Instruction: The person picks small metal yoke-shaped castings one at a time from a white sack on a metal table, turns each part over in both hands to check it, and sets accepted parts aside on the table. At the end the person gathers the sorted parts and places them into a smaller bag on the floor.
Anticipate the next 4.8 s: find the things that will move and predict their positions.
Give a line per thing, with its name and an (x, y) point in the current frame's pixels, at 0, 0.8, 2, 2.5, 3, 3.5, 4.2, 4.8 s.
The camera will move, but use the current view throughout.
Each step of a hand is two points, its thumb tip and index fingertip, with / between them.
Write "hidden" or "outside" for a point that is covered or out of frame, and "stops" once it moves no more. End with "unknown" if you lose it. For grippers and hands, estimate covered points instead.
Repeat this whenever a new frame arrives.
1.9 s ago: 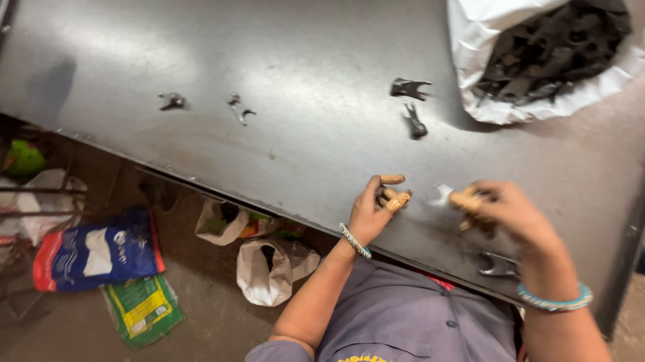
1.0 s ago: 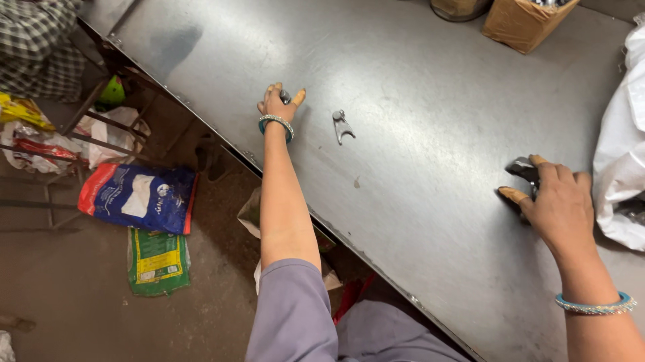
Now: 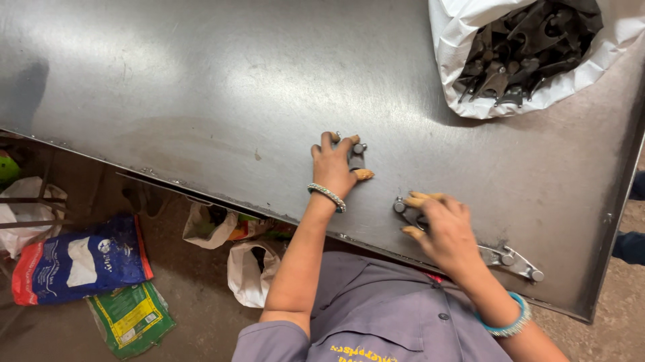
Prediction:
metal yoke casting: (337, 140) (399, 182) (409, 178) stops
metal yoke casting: (357, 158) (425, 181) stops
metal yoke casting: (407, 208) (430, 219) (430, 212) hidden hidden hidden hidden hidden
metal yoke casting: (421, 220) hidden hidden (430, 209) stops
metal yoke casting: hidden hidden (348, 124) (348, 124) (351, 128) (390, 166) stops
metal yoke casting: hidden hidden (495, 141) (495, 141) (495, 152) (466, 205) (451, 213) (444, 214)
left hand: (370, 176)/(355, 140) (392, 198)/(387, 179) (402, 206)/(404, 207) (390, 182)/(376, 177) (367, 144)/(342, 115) (395, 172)/(388, 147) (406, 188)/(403, 167) (425, 210)/(425, 200)
right hand: (407, 231)/(413, 202) (453, 217)/(449, 194) (458, 207)/(441, 214) (455, 192)/(464, 204) (488, 160)/(492, 144) (467, 220)/(482, 198) (459, 224)/(468, 215) (469, 213)/(459, 216)

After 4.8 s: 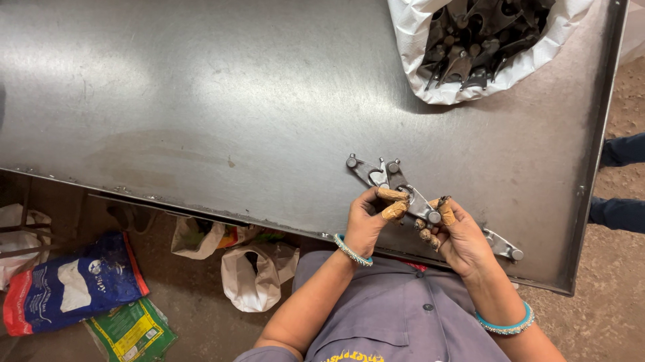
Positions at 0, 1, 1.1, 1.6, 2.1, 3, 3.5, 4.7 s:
metal yoke casting: (406, 204) (406, 204) (406, 204) (406, 204) (406, 204) (412, 209) (413, 203) (165, 213)
metal yoke casting: (420, 206) (408, 201) (407, 200) (413, 210) (454, 116) hidden hidden hidden
left hand: (400, 205)/(400, 195) (384, 198)/(388, 193) (382, 198)/(387, 193) (395, 198)/(398, 203) (438, 121)/(433, 113) (393, 199)/(399, 178) (392, 202)/(394, 192) (156, 228)/(151, 230)
right hand: (445, 203)/(436, 207) (410, 228)/(430, 197) (414, 223)/(424, 199) (437, 210)/(428, 207) (430, 211)/(440, 200) (425, 221)/(430, 205) (449, 202)/(426, 204) (399, 192)/(404, 167)

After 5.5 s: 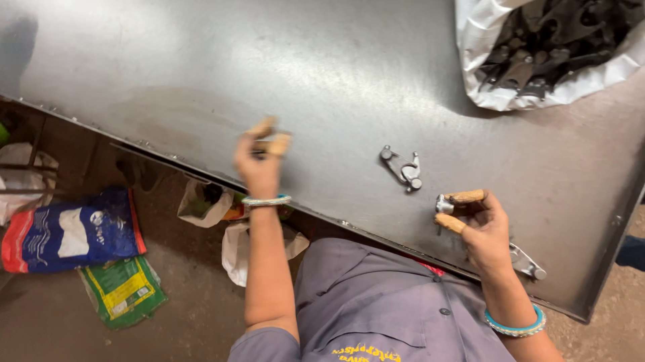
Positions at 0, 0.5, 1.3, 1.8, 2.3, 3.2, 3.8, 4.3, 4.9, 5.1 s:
metal yoke casting: (411, 173) (411, 173) (409, 174) (438, 206) (459, 216) hidden hidden hidden hidden hidden
metal yoke casting: (444, 209) (453, 223) hidden hidden hidden hidden hidden hidden hidden hidden
metal yoke casting: (394, 163) (391, 164) (377, 176) (399, 185) (433, 195) (448, 211) (445, 208) (474, 172) (506, 229) (513, 238)
metal yoke casting: hidden hidden hidden hidden hidden (309, 178) (309, 178) (309, 178) (326, 161) (342, 155)
left hand: (286, 134)/(270, 118) (395, 189)/(388, 146) (369, 186)/(365, 164) (394, 197)/(389, 176) (420, 206)/(415, 186) (425, 220)/(423, 179) (419, 213)/(418, 184) (335, 184)/(307, 141) (332, 181)/(310, 123) (340, 176)/(328, 122)
right hand: (444, 217)/(457, 200) (467, 218)/(454, 201) (398, 192)/(411, 170) (450, 214)/(452, 203) (467, 214)/(458, 202) (460, 212)/(466, 189) (456, 209)/(448, 198) (483, 178)/(482, 178) (513, 235)/(525, 230) (510, 232)/(530, 223)

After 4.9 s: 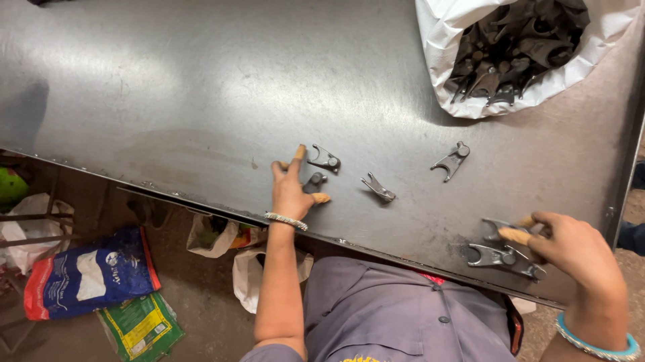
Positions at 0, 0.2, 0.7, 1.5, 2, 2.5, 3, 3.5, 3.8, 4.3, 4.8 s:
metal yoke casting: (501, 230) (507, 238) (510, 238) (516, 238) stops
metal yoke casting: (314, 183) (330, 175) (367, 187) (405, 201) (403, 202) (405, 201) (410, 203) stops
metal yoke casting: (326, 160) (333, 157) (371, 163) (405, 178) (405, 179) (405, 179) (405, 179) (401, 175) (404, 171) (408, 175) (440, 201)
metal yoke casting: (379, 188) (379, 188) (385, 199) (421, 208) (421, 207) (427, 206) (426, 222) (278, 155) (101, 16) hidden hidden
metal yoke casting: (451, 161) (451, 161) (452, 173) (440, 235) hidden hidden hidden hidden hidden hidden hidden
left hand: (327, 200)/(300, 147) (334, 194)/(317, 144) (367, 205)/(358, 155) (409, 220)/(392, 180) (396, 218)/(383, 182) (396, 206)/(388, 181) (424, 211)/(412, 202) (276, 145)/(268, 148) (78, 21)/outside (231, 97)/(224, 87) (386, 200)/(380, 175)
right hand: (510, 236)/(523, 229) (505, 232)/(525, 222) (458, 185)/(453, 159) (453, 228)/(442, 226) (448, 187)/(473, 152) (426, 225)/(444, 200) (428, 240)/(443, 221) (438, 193)/(420, 172) (431, 193)/(425, 174) (422, 193)/(424, 181) (441, 215)/(459, 197)

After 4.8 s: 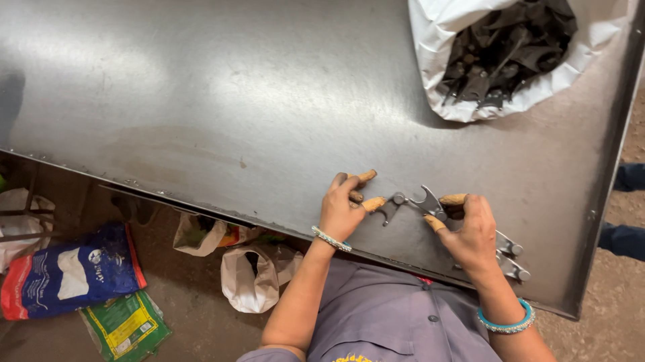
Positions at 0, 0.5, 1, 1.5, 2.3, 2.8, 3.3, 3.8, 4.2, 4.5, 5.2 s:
metal yoke casting: (391, 206) (391, 206) (391, 206) (391, 206) (391, 206) (391, 206) (409, 209) (411, 208) (411, 207) (408, 210) (214, 197)
metal yoke casting: (428, 204) (430, 222) (428, 221) (420, 216) (418, 223) (419, 227) (463, 170) (453, 199) (440, 226) (510, 129) hidden
left hand: (375, 202)/(369, 176) (397, 207)/(405, 190) (407, 210)/(410, 205) (390, 205)/(397, 207) (397, 211)/(395, 215) (387, 207)/(385, 209) (405, 223)/(396, 195) (411, 223)/(404, 200) (405, 218)/(402, 202) (411, 220)/(394, 208) (208, 204)/(200, 208)
right hand: (429, 217)/(447, 200) (446, 227)/(444, 218) (446, 223)/(435, 214) (427, 232)/(435, 203) (418, 234)/(430, 212) (429, 232)/(430, 215) (469, 180)/(480, 158) (462, 210)/(470, 189) (450, 235)/(450, 214) (501, 162)/(516, 138) (402, 177)/(392, 156)

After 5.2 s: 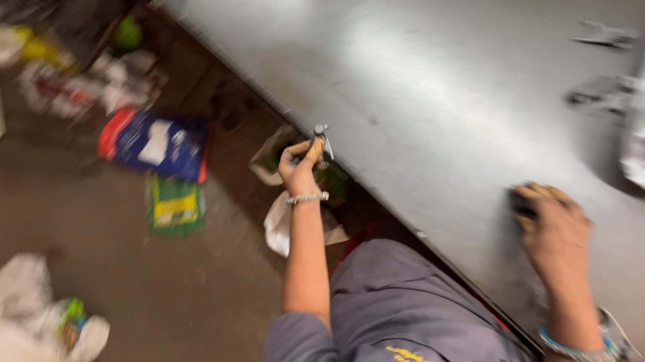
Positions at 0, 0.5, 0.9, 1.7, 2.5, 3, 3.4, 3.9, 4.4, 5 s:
metal yoke casting: (322, 142) (250, 143) hidden hidden hidden hidden hidden hidden hidden hidden
metal yoke casting: (523, 204) (534, 202) (521, 205) (520, 205) (546, 270) (536, 273) (506, 254) (467, 189) (360, 98) hidden
metal yoke casting: (607, 35) (607, 35) (607, 35) (617, 44) (539, 186) (522, 206) stops
metal yoke casting: (590, 96) (590, 96) (590, 96) (590, 96) (523, 205) (511, 222) stops
metal yoke casting: (619, 98) (619, 98) (619, 98) (619, 98) (535, 222) (527, 231) (521, 238) (508, 249) (499, 257) (493, 258)
left hand: (317, 145)/(308, 145) (247, 143)/(243, 145) (298, 106)/(287, 106) (603, 103)/(629, 53) (523, 233)/(542, 206) (524, 264)/(525, 255) (492, 241)/(492, 239) (450, 184)/(448, 181) (355, 86)/(346, 86) outside
right hand: (523, 218)/(527, 192) (538, 221)/(542, 208) (525, 217)/(523, 195) (521, 216)/(521, 195) (573, 286)/(580, 261) (558, 282)/(562, 257) (508, 271)/(508, 260) (521, 252)/(535, 234) (503, 260)/(519, 250) (494, 261)/(516, 259)

